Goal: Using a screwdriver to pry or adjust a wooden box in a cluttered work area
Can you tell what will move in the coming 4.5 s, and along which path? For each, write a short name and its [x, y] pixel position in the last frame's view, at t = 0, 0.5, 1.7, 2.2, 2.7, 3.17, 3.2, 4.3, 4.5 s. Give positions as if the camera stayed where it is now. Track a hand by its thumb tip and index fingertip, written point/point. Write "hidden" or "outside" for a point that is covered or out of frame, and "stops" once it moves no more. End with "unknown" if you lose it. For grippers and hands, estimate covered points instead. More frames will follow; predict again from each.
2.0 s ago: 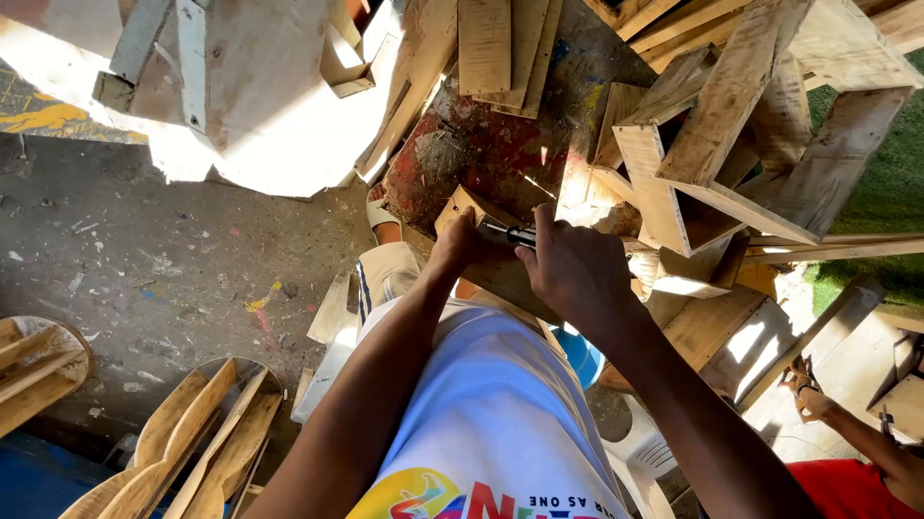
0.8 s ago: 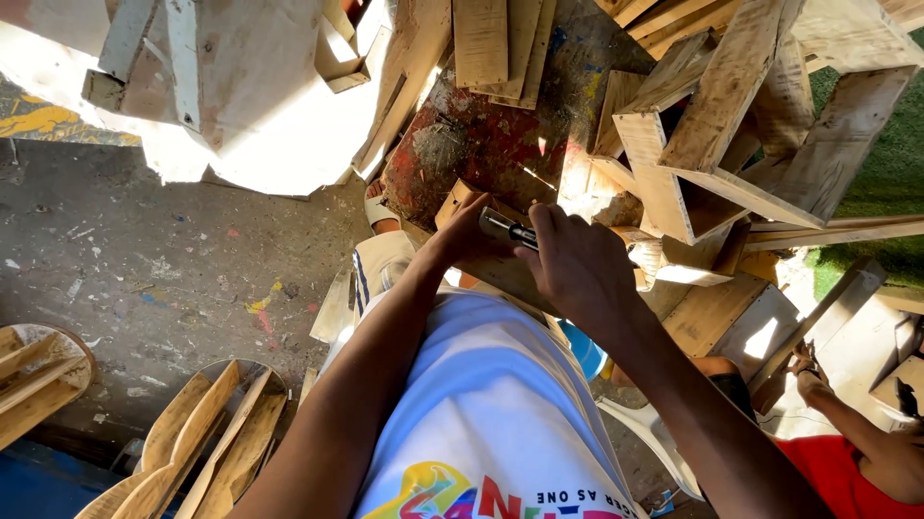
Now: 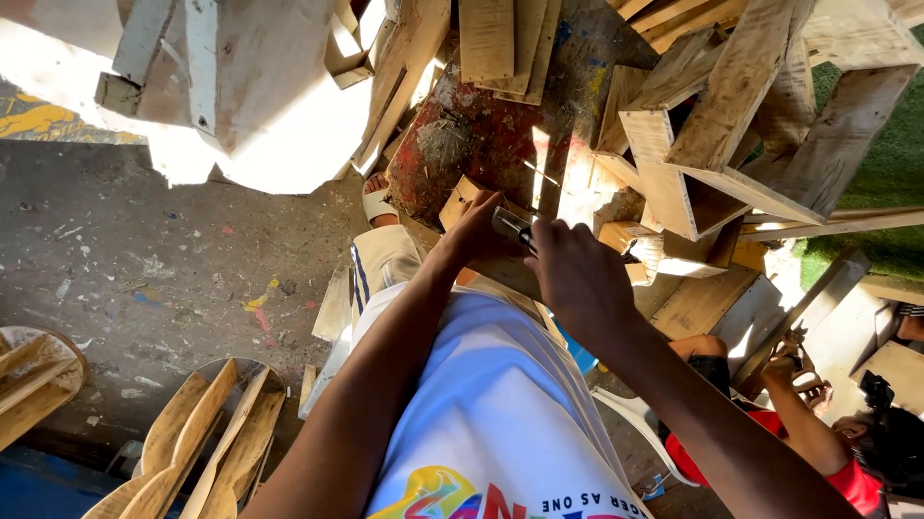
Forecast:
black-handled screwdriver: [527, 236] [520, 232] [533, 227] [526, 232] [515, 231] [514, 226] [512, 227] [505, 222] [523, 226]
right hand: [528, 257]/[543, 237] [524, 256]/[538, 238] [539, 225]/[561, 222] [549, 252]/[553, 237] [546, 265]/[534, 247] [540, 259]/[533, 235] [538, 257]/[529, 245] [528, 246]/[527, 223] [534, 234]/[552, 211]

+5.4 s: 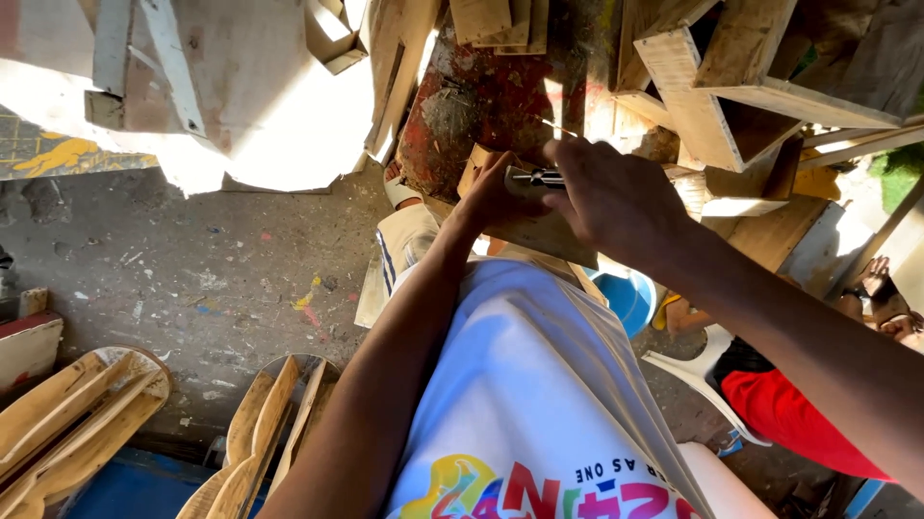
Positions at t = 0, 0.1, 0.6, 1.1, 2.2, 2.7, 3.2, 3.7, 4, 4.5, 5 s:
black-handled screwdriver: [546, 179] [525, 180] [544, 183] [537, 186] [538, 210] [535, 183] [533, 184] [540, 175] [538, 178] stops
small open wooden box: [531, 216] [531, 216] [534, 219] [534, 221] [561, 208] [557, 206] [554, 208] [541, 208] stops
left hand: [548, 216]/[520, 172] [541, 217]/[517, 172] [541, 215]/[519, 173] [543, 207]/[505, 163] [505, 189]/[501, 177] [504, 184]/[504, 155] [508, 186]/[504, 165] [506, 186]/[503, 168] [507, 186]/[503, 166] [511, 195]/[505, 165] [503, 200]/[503, 169]
right hand: [546, 202]/[563, 167] [558, 209]/[553, 192] [540, 196]/[567, 165] [565, 215]/[559, 195] [533, 238]/[552, 233] [544, 205]/[554, 195] [526, 197]/[554, 196] [539, 187]/[566, 180] [534, 166]/[566, 181] [540, 195]/[548, 190] [521, 201]/[551, 168]

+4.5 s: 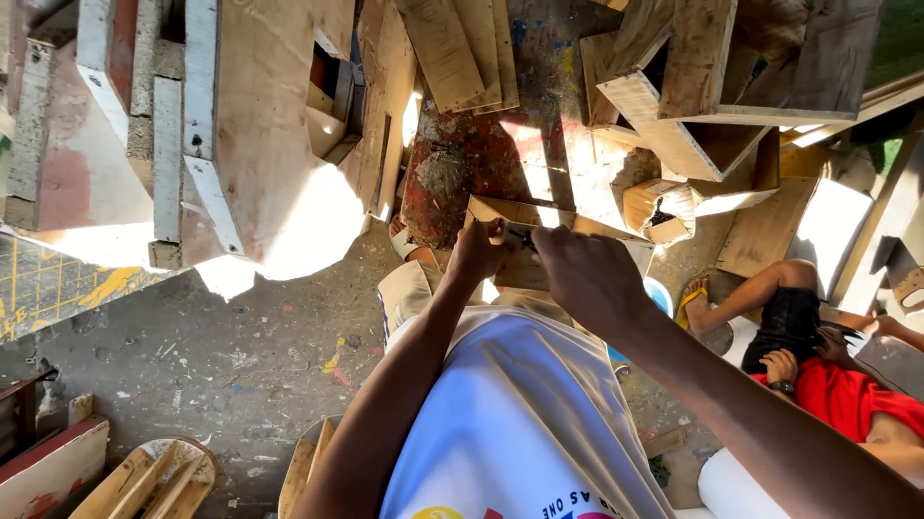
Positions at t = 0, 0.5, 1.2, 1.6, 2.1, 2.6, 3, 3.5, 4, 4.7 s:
black-handled screwdriver: [528, 241] [530, 240] [534, 241] [537, 243] [530, 242] [538, 243] [536, 250] [525, 246] [527, 244] [548, 244]
right hand: [541, 256]/[546, 249] [525, 263]/[545, 228] [542, 258]/[548, 242] [538, 250]/[565, 233] [545, 263]/[551, 249] [538, 248]/[563, 221] [534, 267]/[546, 244] [552, 302]/[543, 251] [550, 288]/[546, 249] [555, 240]/[574, 244]

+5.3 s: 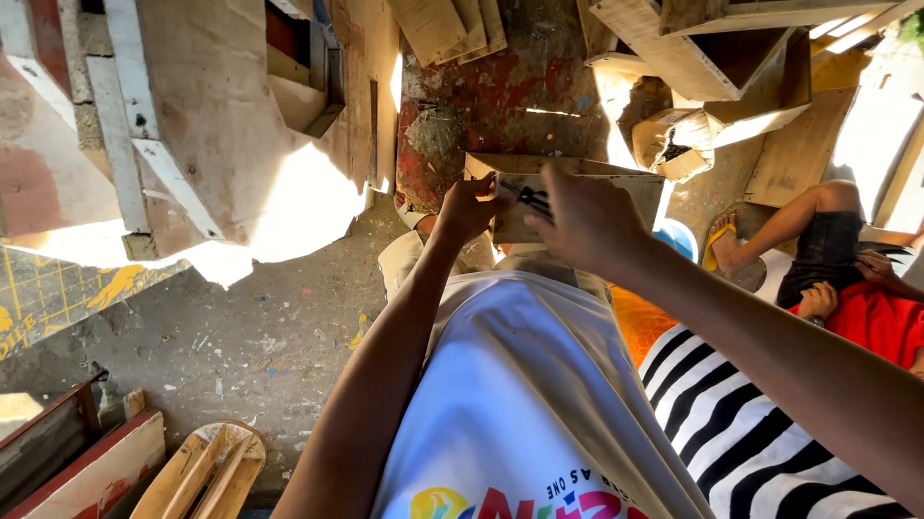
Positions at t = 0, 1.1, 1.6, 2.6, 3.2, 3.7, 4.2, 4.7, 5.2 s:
black-handled screwdriver: [530, 198] [525, 186] [536, 179] [541, 185] [517, 193] [520, 177] [537, 190] stops
small open wooden box: [560, 202] [558, 201] [545, 203] [548, 204] [559, 204] [538, 202] [540, 202] [555, 205] [550, 205]
right hand: [531, 218]/[548, 190] [525, 198]/[541, 178] [533, 177]/[576, 178] [552, 181]/[571, 173] [524, 201]/[523, 173] [517, 181]/[545, 158] [535, 194]/[562, 179] [522, 204]/[538, 169] [551, 196]/[542, 174]

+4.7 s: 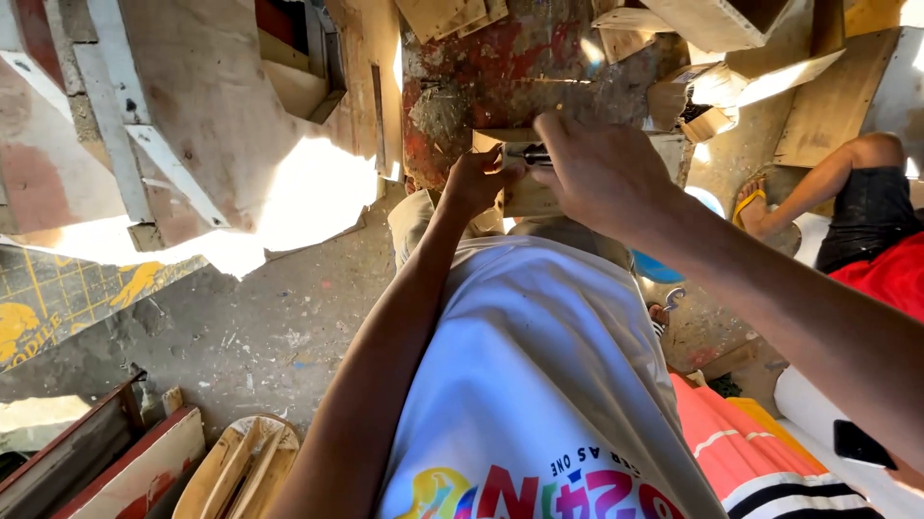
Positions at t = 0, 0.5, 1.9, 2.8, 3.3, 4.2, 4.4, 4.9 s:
black-handled screwdriver: [534, 154] [538, 154] [548, 160] [566, 161] [609, 166] [663, 176] [658, 178] [645, 174]
small open wooden box: [569, 174] [563, 175] [573, 175] [582, 176] [582, 173] [595, 171] stops
right hand: [531, 168]/[545, 130] [562, 158]/[550, 135] [558, 166]/[566, 152] [570, 162]/[581, 168] [624, 174]/[621, 174] [679, 187]/[671, 184] [672, 189]/[667, 183] [658, 184]/[652, 178]

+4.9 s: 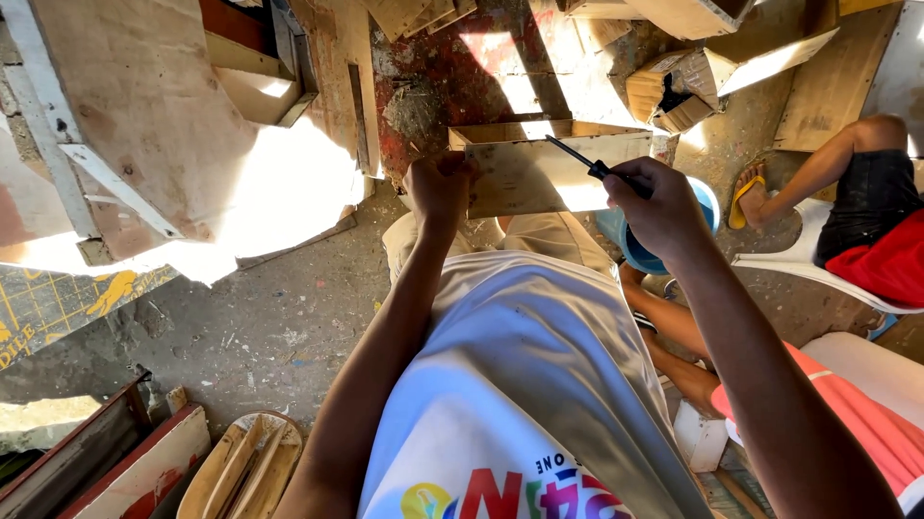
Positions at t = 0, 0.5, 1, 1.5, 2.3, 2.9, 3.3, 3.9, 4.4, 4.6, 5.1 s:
black-handled screwdriver: [599, 170] [520, 170] [506, 178] [494, 178] [485, 166] [484, 160] [495, 151] [479, 152] [479, 165] [487, 173] [495, 167]
small open wooden box: [552, 169] [550, 168] [546, 167] [543, 167] [534, 166] [517, 169] [513, 175] [510, 173] [510, 173] [527, 169] [528, 163]
right hand: [611, 180]/[607, 174] [530, 184]/[528, 167] [521, 196]/[517, 176] [508, 196]/[503, 178] [520, 181]/[506, 171] [484, 170]/[518, 147] [507, 158]/[531, 124] [477, 144]/[519, 139] [501, 183]/[498, 159] [516, 199]/[517, 180] [514, 185]/[526, 177]

